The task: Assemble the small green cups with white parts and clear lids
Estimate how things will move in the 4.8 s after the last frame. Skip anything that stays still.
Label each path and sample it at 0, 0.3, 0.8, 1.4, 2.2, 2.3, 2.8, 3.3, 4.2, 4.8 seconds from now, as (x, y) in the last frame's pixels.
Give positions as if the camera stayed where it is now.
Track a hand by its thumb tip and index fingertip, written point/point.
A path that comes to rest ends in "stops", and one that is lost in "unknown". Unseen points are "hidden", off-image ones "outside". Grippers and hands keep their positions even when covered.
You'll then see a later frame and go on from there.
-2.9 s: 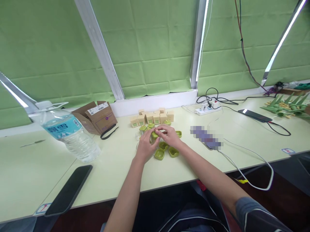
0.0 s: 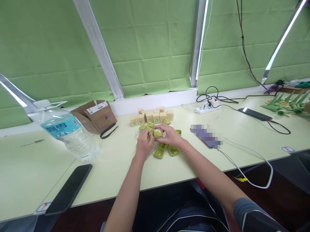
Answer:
small green cup: (155, 133) (155, 133) (151, 131) (151, 131) (152, 131) (150, 130) (149, 130) (149, 130) (151, 131) (153, 132)
clear lid with yellow center: (159, 134) (159, 133) (164, 128) (165, 126) (163, 126) (160, 126) (156, 127) hidden hidden hidden
left hand: (151, 134)/(152, 137) (151, 134)/(152, 136) (146, 132)/(147, 134) (147, 132)/(147, 134) (147, 132)/(148, 134) (146, 132)/(147, 134) (144, 132)/(145, 134) (144, 132)/(146, 134) (146, 132)/(147, 134) (148, 132)/(149, 133)
right hand: (155, 139)/(152, 129) (155, 139)/(152, 129) (159, 133)/(158, 123) (160, 129)/(161, 121) (158, 128)/(158, 121) (157, 129)/(156, 122) (154, 129)/(154, 126) (155, 130)/(157, 129) (158, 128)/(156, 128) (155, 132)/(154, 131)

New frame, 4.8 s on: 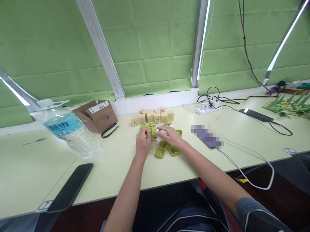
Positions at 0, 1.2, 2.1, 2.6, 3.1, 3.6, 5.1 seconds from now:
left hand: (148, 131)/(150, 133) (153, 132)/(151, 126) (155, 133)/(153, 128) (155, 134)/(154, 130) (154, 134)/(154, 130) (153, 134)/(154, 129) (156, 136)/(156, 127)

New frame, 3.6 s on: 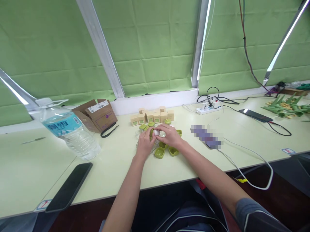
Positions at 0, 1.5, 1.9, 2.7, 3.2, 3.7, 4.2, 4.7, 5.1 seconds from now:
small white plastic part: (156, 133) (158, 130) (158, 130) (158, 130) (158, 130) (159, 130) (162, 126) (167, 123) (172, 122)
right hand: (155, 135)/(154, 131) (156, 133)/(156, 128) (156, 133)/(156, 128) (156, 133)/(156, 128) (157, 133)/(156, 128) (158, 132)/(159, 128) (161, 128)/(161, 125) (166, 123)/(165, 122) (171, 124)/(170, 120)

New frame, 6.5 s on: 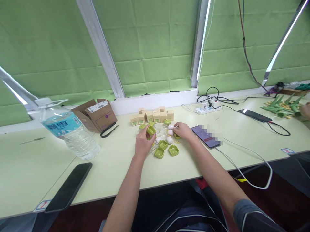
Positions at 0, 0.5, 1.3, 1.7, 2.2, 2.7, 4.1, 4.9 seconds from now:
small green cup: (151, 130) (152, 132) (153, 132) (154, 132) (158, 131) stops
left hand: (154, 134)/(151, 126) (155, 134)/(152, 126) (155, 135)/(155, 125) (156, 136)/(155, 126) (156, 135)/(156, 126) (154, 133)/(154, 129) (153, 133)/(154, 131) (154, 134)/(155, 132)
right hand: (174, 129)/(174, 127) (169, 125)/(166, 124) (157, 133)/(155, 132) (157, 133)/(155, 133) (160, 130)/(156, 131) (159, 130)/(156, 130) (159, 131)/(156, 131) (158, 132)/(158, 131)

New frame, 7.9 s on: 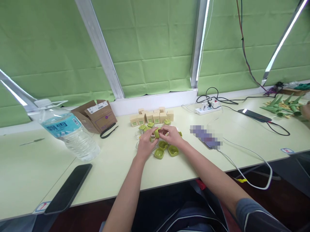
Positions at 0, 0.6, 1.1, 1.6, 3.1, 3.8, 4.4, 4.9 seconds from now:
small green cup: (157, 133) (156, 133) (156, 133) (156, 133) (151, 130) (151, 130) (140, 128) (128, 136)
left hand: (157, 137)/(158, 128) (156, 138)/(158, 128) (156, 138)/(158, 128) (156, 138)/(157, 128) (153, 135)/(151, 126) (153, 135)/(152, 126) (146, 130)/(138, 125) (132, 137)/(126, 135)
right hand: (159, 134)/(159, 135) (158, 134)/(159, 134) (159, 134)/(159, 133) (159, 133)/(159, 133) (165, 126)/(165, 127) (160, 131)/(159, 130) (161, 132)/(159, 133) (161, 132)/(159, 133)

